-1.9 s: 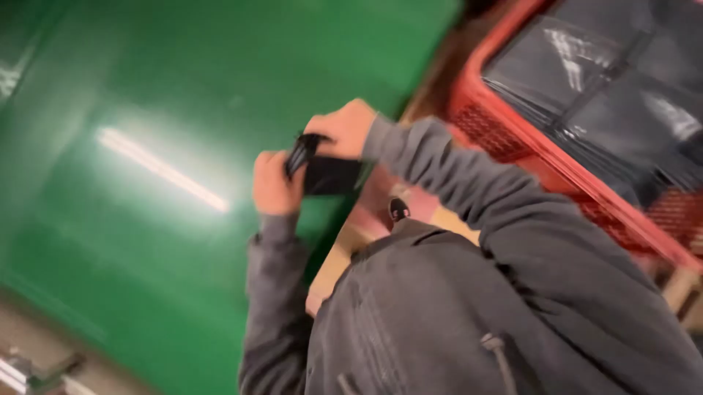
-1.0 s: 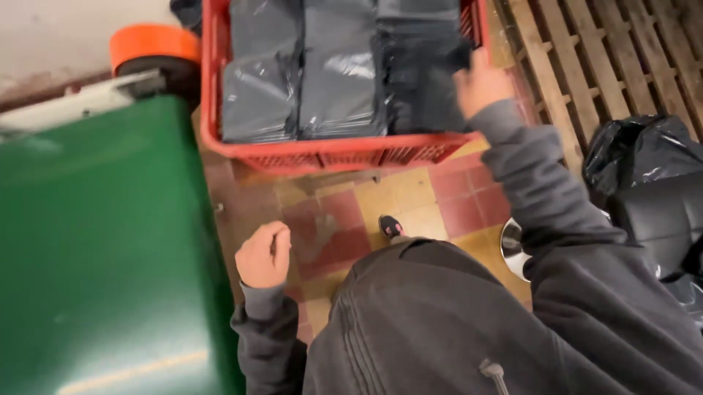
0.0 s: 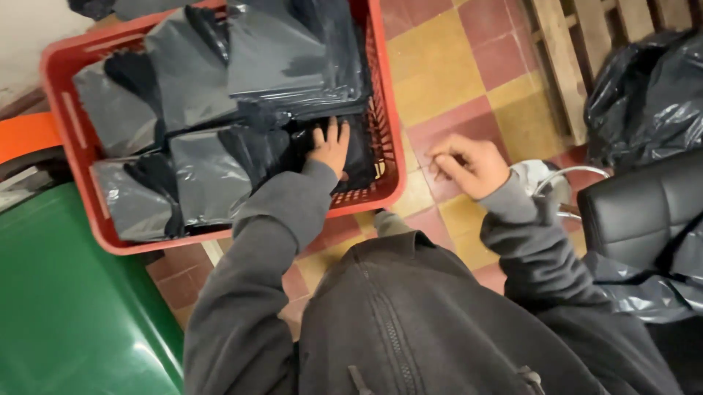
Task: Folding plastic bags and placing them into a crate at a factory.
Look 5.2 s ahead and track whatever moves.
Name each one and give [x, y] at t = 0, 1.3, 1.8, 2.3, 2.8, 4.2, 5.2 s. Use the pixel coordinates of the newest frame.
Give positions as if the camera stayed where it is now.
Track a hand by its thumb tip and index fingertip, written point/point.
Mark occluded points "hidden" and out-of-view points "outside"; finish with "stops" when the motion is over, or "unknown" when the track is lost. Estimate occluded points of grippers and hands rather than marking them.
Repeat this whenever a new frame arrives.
left hand: [343, 179]/[344, 125] outside outside outside outside outside outside
right hand: [440, 158]/[430, 159] [77, 353]/[74, 348] [5, 344]/[24, 326] outside outside outside outside

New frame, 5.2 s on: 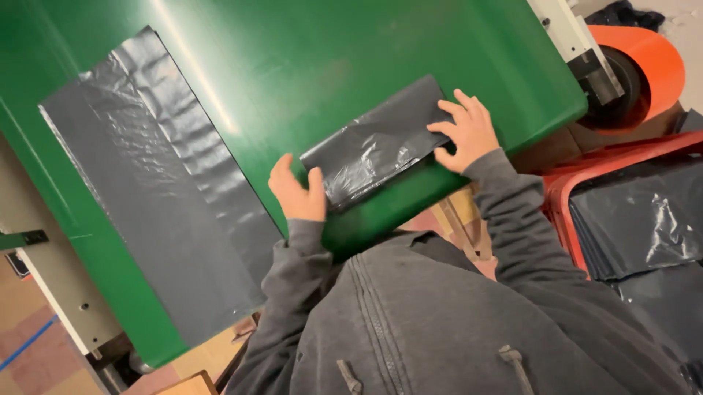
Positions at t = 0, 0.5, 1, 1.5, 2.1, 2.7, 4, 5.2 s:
dark gray plastic bag: [376, 143] [383, 162] [390, 162] [406, 159] [405, 154] [383, 160] stops
dark gray plastic bag: [163, 187] [163, 187] [163, 187] [163, 187] [163, 187] [193, 234] [189, 161] [166, 181]
left hand: [319, 172]/[291, 156] [377, 224]/[357, 184] [371, 234]/[359, 217] [369, 151]/[369, 165] [361, 159]/[354, 156] [221, 330]/[171, 292] [98, 169]/[97, 180] [124, 222]/[74, 203]
right hand: [439, 148]/[434, 127] [416, 150]/[429, 105] [384, 231]/[372, 207] [434, 171]/[432, 166] [360, 176]/[354, 150] [278, 306]/[249, 251] [182, 100]/[184, 90] [212, 183]/[194, 182]

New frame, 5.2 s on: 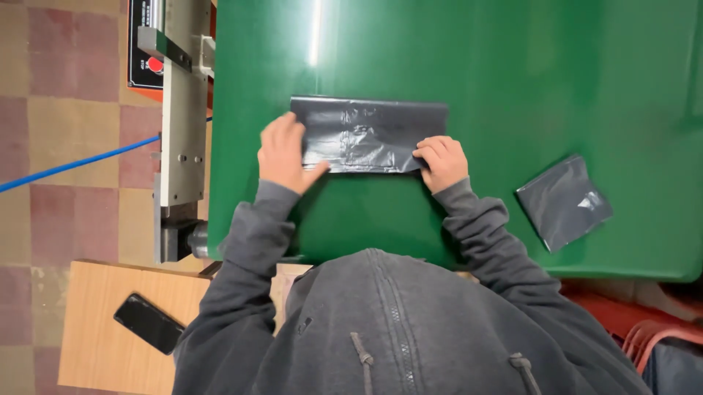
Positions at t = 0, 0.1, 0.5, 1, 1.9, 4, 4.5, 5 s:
dark gray plastic bag: [369, 135] [369, 137] [378, 172] [399, 153] [565, 190] outside outside hidden
left hand: [331, 164]/[302, 127] [329, 178]/[321, 154] [368, 210]/[354, 209] [379, 146]/[360, 149] [581, 184]/[562, 178] outside outside outside
right hand: [426, 161]/[415, 155] [425, 168]/[414, 156] [361, 234]/[353, 229] [421, 165]/[420, 160] [624, 225]/[633, 221] outside outside outside

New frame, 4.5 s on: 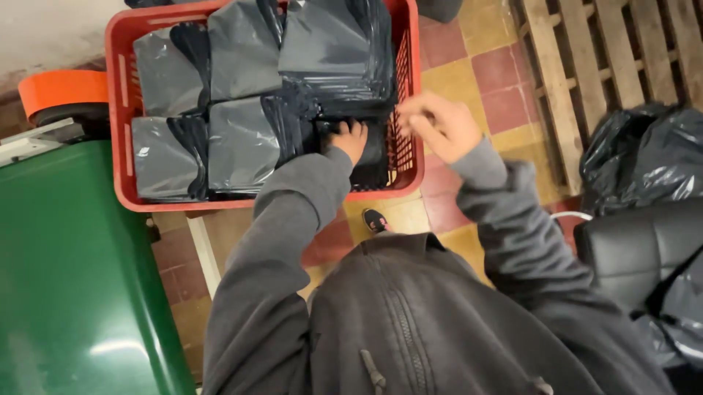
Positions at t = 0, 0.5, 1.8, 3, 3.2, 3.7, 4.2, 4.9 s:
left hand: [360, 133]/[367, 121] [282, 186]/[291, 175] outside outside outside outside outside outside
right hand: [415, 116]/[400, 112] [235, 266]/[225, 268] [44, 314]/[66, 286] outside [68, 364]/[25, 355] outside outside outside

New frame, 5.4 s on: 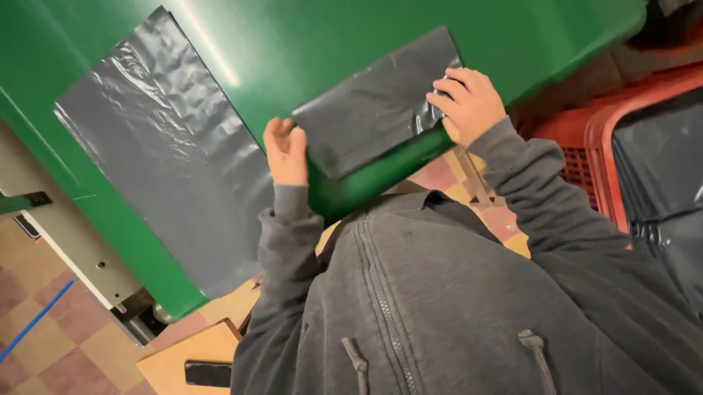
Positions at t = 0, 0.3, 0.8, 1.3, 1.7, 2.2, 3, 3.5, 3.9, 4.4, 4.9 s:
dark gray plastic bag: [376, 104] [399, 96] [416, 105] [404, 116] [387, 132] [368, 135] stops
dark gray plastic bag: [170, 154] [170, 154] [170, 154] [170, 154] [170, 154] [212, 230] [133, 198] [122, 190] [124, 183] [126, 212] [128, 228]
left hand: [301, 136]/[290, 121] [358, 160]/[354, 161] [372, 110]/[364, 122] [370, 121]/[356, 121] [261, 280]/[264, 282] [213, 299]/[224, 294] [89, 206]/[87, 199] [100, 200]/[73, 192] [71, 184]/[132, 169] [129, 221]/[96, 210] [162, 247]/[154, 245]
right hand: [444, 114]/[428, 96] [388, 161]/[373, 128] [445, 119]/[441, 120] [367, 150]/[359, 111] [364, 158]/[354, 126] [338, 233]/[346, 223] [220, 105]/[210, 121] [191, 114]/[186, 89] [175, 110]/[168, 90] [231, 180]/[218, 179] [222, 204]/[210, 194]

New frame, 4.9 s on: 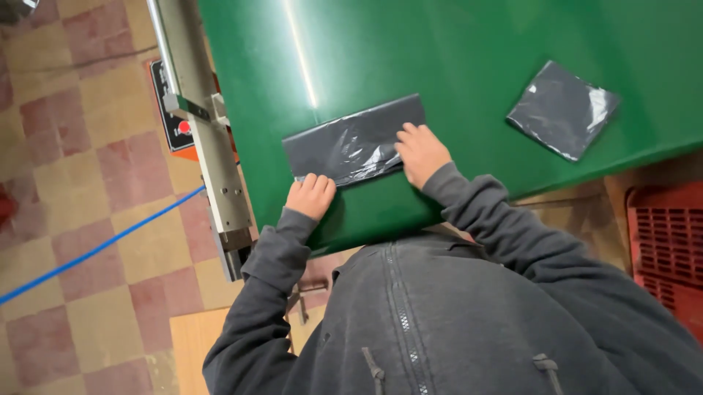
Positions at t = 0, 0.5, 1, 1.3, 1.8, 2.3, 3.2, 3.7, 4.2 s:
dark gray plastic bag: [355, 143] [380, 160] [460, 157] [559, 90] [536, 89] [666, 135] outside outside [687, 342]
left hand: [336, 183]/[328, 180] [343, 132]/[357, 159] [449, 154]/[439, 145] [538, 75]/[520, 72] [520, 71]/[499, 50] [634, 134]/[650, 121] [691, 231]/outside [680, 212]/[691, 203] [666, 192]/[675, 184]
right hand: [398, 155]/[392, 143] [400, 190]/[396, 184] [479, 169]/[497, 156] [580, 108]/[590, 101] [564, 94]/[583, 86] outside outside outside [679, 348]/[684, 348]

